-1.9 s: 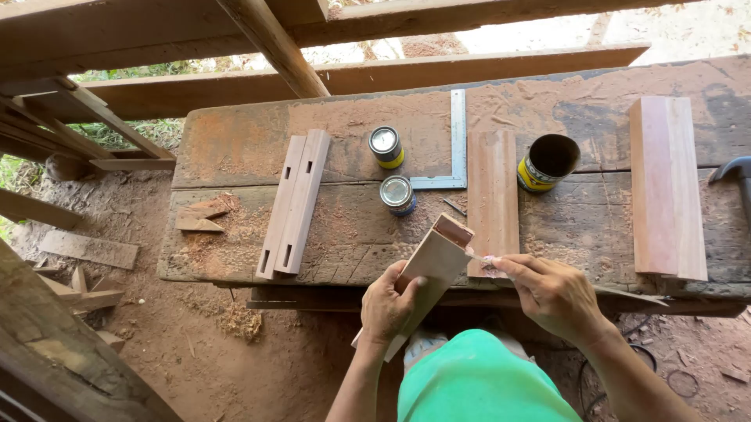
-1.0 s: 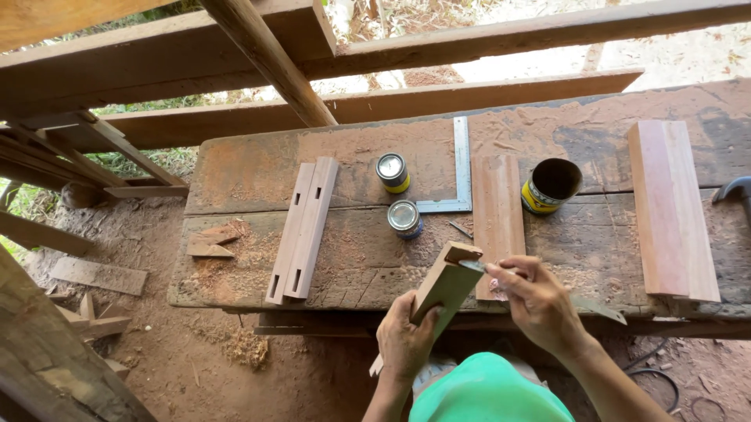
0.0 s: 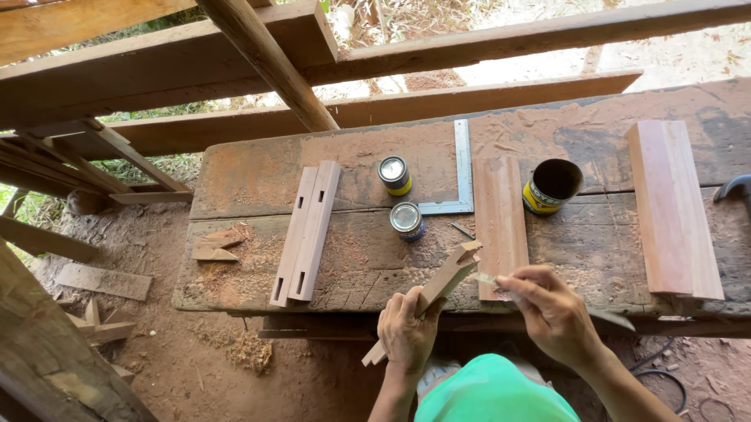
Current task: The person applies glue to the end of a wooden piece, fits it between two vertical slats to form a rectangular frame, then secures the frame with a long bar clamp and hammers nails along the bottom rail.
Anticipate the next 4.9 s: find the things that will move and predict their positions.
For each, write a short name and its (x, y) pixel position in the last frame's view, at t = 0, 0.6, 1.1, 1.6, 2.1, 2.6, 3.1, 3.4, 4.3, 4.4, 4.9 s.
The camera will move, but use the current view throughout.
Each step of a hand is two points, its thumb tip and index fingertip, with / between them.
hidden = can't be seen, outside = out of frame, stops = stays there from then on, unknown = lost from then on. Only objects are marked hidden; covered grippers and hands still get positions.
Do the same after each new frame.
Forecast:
wide wooden rail with tenons: (425, 299) (427, 302) (426, 299) (431, 297) (438, 292) (440, 293) (438, 294) (426, 290) (332, 344) (323, 355) (305, 360)
thin metal blade: (554, 300) (572, 303) (556, 285) (593, 294) (569, 297) (586, 296) (585, 319) (569, 269) (562, 280) (537, 263) (539, 260)
left hand: (445, 299)/(421, 289) (449, 301)/(426, 292) (444, 300)/(422, 290) (445, 304)/(424, 292) (444, 301)/(427, 286) (446, 300)/(430, 286) (450, 300)/(430, 288) (426, 295)/(406, 279) (362, 356)/(314, 336) (353, 365)/(305, 350) (332, 382)/(282, 370)
right hand: (511, 295)/(498, 284) (513, 294)/(498, 280) (510, 284)/(495, 272) (542, 283)/(527, 271) (523, 283)/(508, 265) (539, 285)/(525, 271) (508, 313)/(496, 301) (566, 274)/(560, 264) (543, 274)/(533, 254) (541, 266)/(536, 249) (522, 271)/(519, 260)

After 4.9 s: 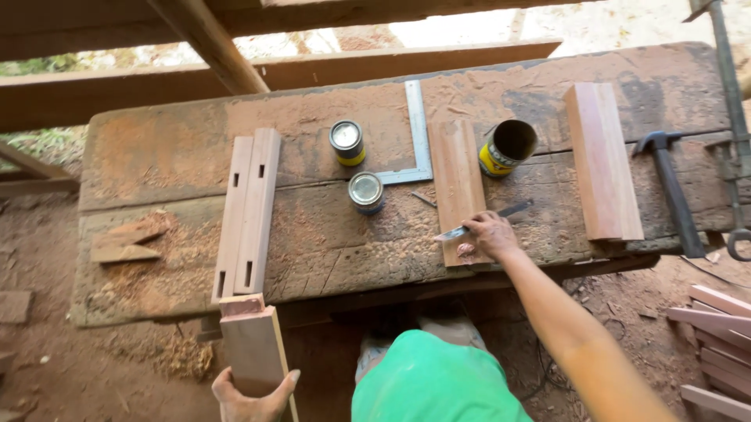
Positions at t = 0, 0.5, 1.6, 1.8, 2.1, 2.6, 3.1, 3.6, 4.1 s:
wide wooden rail with tenons: (257, 358) (359, 281) (595, 210) (598, 186) (681, 152) (688, 168) (681, 174) (647, 208) (749, 201)
left hand: (291, 374)/(231, 373) (390, 314)/(377, 298) (609, 238)/(585, 199) (617, 221)/(591, 187) (689, 181)/(677, 130) (705, 186)/(677, 162) (722, 191)/(666, 172) (688, 228)/(686, 169) (615, 213)/(590, 188)
right hand: (466, 232)/(463, 222) (513, 257)/(512, 241) (604, 229)/(627, 210) (626, 205)/(632, 194) (706, 169)/(685, 161) outside (701, 223)/(691, 199) (672, 247)/(688, 186) (740, 239)/outside

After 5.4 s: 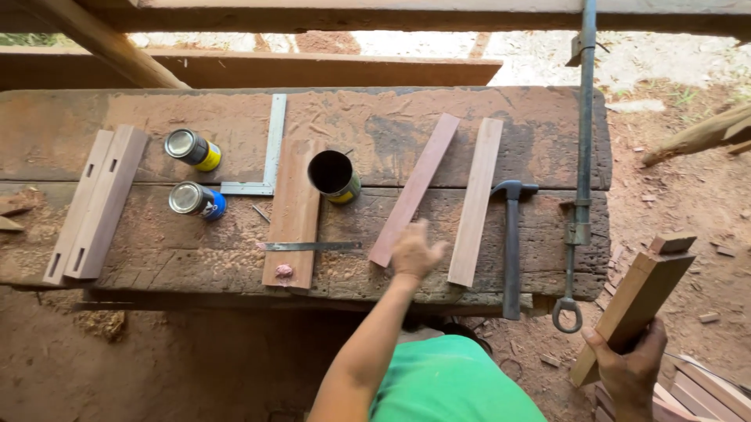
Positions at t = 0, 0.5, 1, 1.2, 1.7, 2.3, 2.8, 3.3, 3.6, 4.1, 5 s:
wide wooden rail with tenons: (634, 307) (532, 299) (505, 269) (505, 260) (514, 300) (524, 312) (522, 310) (517, 294) (511, 294) (480, 290) (484, 282)
pink mortised wooden slat: (414, 190) (420, 205) (414, 214) (412, 216) (419, 210) (426, 206) (427, 205) (428, 207) (433, 209) (402, 209) (405, 214)
dark claw hammer: (512, 246) (512, 246) (512, 246) (512, 246) (512, 246) (512, 246) (512, 246) (512, 246) (512, 246) (512, 246) (540, 236)
left hand: (442, 244)/(421, 229) (419, 273)/(411, 271) (435, 274)/(437, 256) (398, 256)/(391, 243) (423, 245)/(401, 230) (441, 242)/(426, 221) (442, 243)/(424, 219) (447, 246)/(422, 218) (448, 245)/(423, 217) (421, 239)/(386, 216) (440, 304)/(447, 256)
right hand: (591, 334)/(636, 309) (519, 324)/(527, 275) (501, 274)/(512, 251) (501, 265)/(509, 236) (506, 325)/(492, 277) (504, 333)/(504, 288) (504, 332)/(502, 285) (504, 313)/(486, 272) (498, 305)/(481, 269) (475, 308)/(459, 267) (525, 300)/(547, 279)

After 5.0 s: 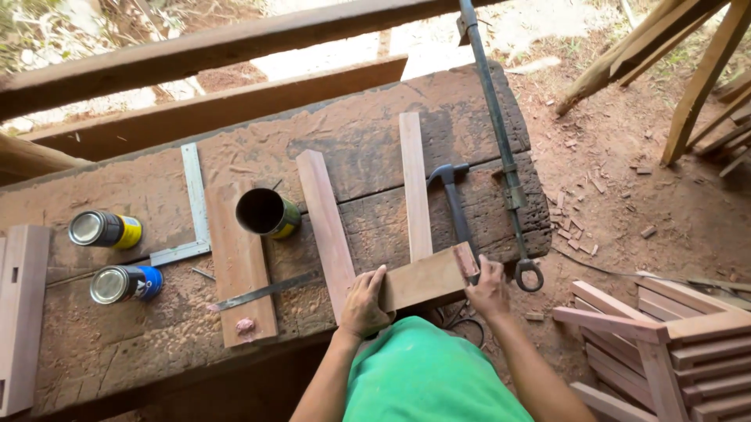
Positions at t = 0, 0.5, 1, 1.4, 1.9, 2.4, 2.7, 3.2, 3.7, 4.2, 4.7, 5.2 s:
wide wooden rail with tenons: (425, 279) (427, 277) (401, 279) (394, 280) (422, 278) (425, 281) (425, 280) (426, 280) (422, 273) (409, 283) (414, 289) (397, 282)
pink mortised wooden slat: (330, 238) (335, 239) (334, 230) (333, 227) (325, 239) (323, 237) (320, 237) (322, 235) (321, 235) (319, 235) (329, 241) (311, 226)
pale mortised wooden slat: (415, 190) (415, 190) (419, 193) (441, 189) (463, 172) (450, 178) (453, 177) (445, 184) (445, 179) (441, 202) (454, 206) (443, 197)
dark claw hammer: (459, 219) (473, 205) (474, 173) stops
left hand: (391, 314)/(383, 266) (390, 305)/(386, 265) (382, 305)/(369, 267) (378, 309)/(364, 270) (387, 307)/(380, 268) (381, 305)/(384, 269) (380, 305)/(384, 270) (384, 306)/(382, 268) (386, 299)/(384, 264) (387, 305)/(374, 266) (376, 310)/(330, 308) (359, 307)/(316, 295)
right hand: (469, 281)/(482, 256) (481, 245)/(494, 232) (403, 232)/(435, 215) (449, 218)/(443, 213) (481, 206)/(471, 194) (463, 213)/(457, 197) (465, 218)/(463, 192) (455, 225)/(457, 196) (450, 222)/(457, 195) (451, 248)/(465, 223) (448, 291)/(485, 266) (439, 292)/(472, 262)

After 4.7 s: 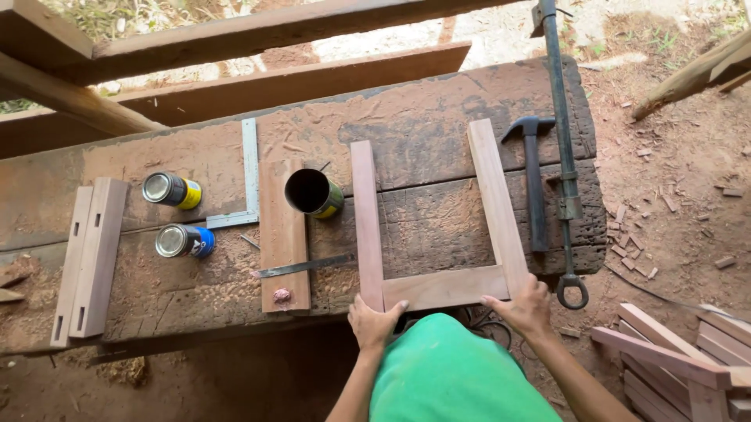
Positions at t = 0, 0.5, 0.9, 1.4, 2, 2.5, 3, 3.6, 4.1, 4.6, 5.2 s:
wide wooden rail with tenons: (445, 287) (429, 278) (427, 284) (429, 286) (424, 280) (426, 279) (424, 278) (422, 277) (423, 277) (423, 287) (426, 287)
pink mortised wooden slat: (367, 229) (352, 211) (351, 209) (355, 213) (352, 208) (353, 207) (353, 206) (351, 205) (352, 205) (349, 218) (350, 214)
pale mortised wooden slat: (499, 209) (485, 200) (485, 204) (486, 206) (484, 198) (483, 194) (483, 195) (483, 193) (484, 190) (478, 206) (476, 204)
left hand: (404, 302)/(359, 292) (388, 296)/(348, 278) (381, 278)/(349, 275) (387, 280)/(344, 266) (486, 300)/(462, 253) (483, 292)/(467, 251) (484, 296)/(471, 257) (482, 295)/(470, 259) (485, 294)/(474, 258) (373, 320)/(337, 282) (371, 314)/(348, 282)
right hand: (479, 296)/(523, 276) (470, 295)/(509, 270) (493, 300)/(510, 271) (506, 298)/(512, 269) (509, 300)/(510, 263) (506, 303)/(512, 259) (496, 253)/(510, 234) (481, 248)/(503, 239) (483, 247)/(504, 238) (422, 300)/(418, 262) (398, 308)/(387, 272)

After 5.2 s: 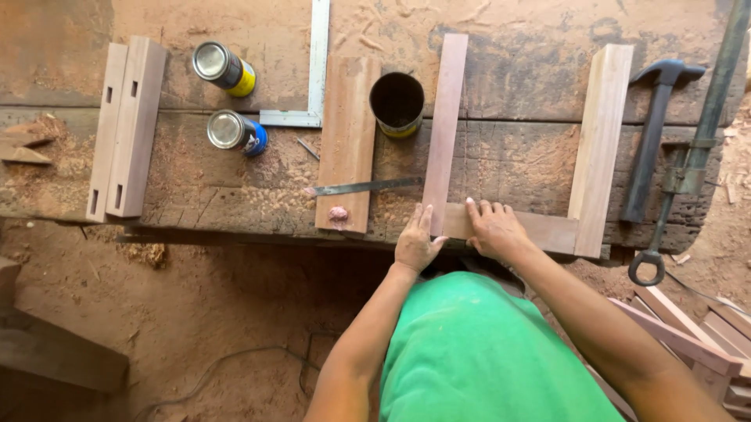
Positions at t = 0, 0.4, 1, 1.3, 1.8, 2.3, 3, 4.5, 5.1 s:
pale mortised wooden slat: (601, 150) (601, 150) (602, 158) (600, 157) (605, 160) (607, 157) (616, 158) stops
long metal bar clamp: (716, 91) (716, 91) (716, 91) (716, 91) (716, 91) (716, 91) (716, 91) (716, 91) outside
left hand: (445, 244)/(430, 207) (439, 243)/(429, 205) (438, 244)/(426, 206) (437, 245)/(427, 209) (427, 244)/(427, 207) (426, 245)/(427, 208) (445, 244)/(426, 204) (458, 238)/(427, 235) (454, 348)/(435, 349)
right hand: (475, 244)/(473, 205) (475, 242)/(473, 201) (473, 244)/(471, 204) (471, 246)/(472, 205) (446, 243)/(460, 199) (446, 244)/(459, 203) (537, 267)/(541, 263) (683, 194)/(690, 197) (723, 117)/(724, 121)

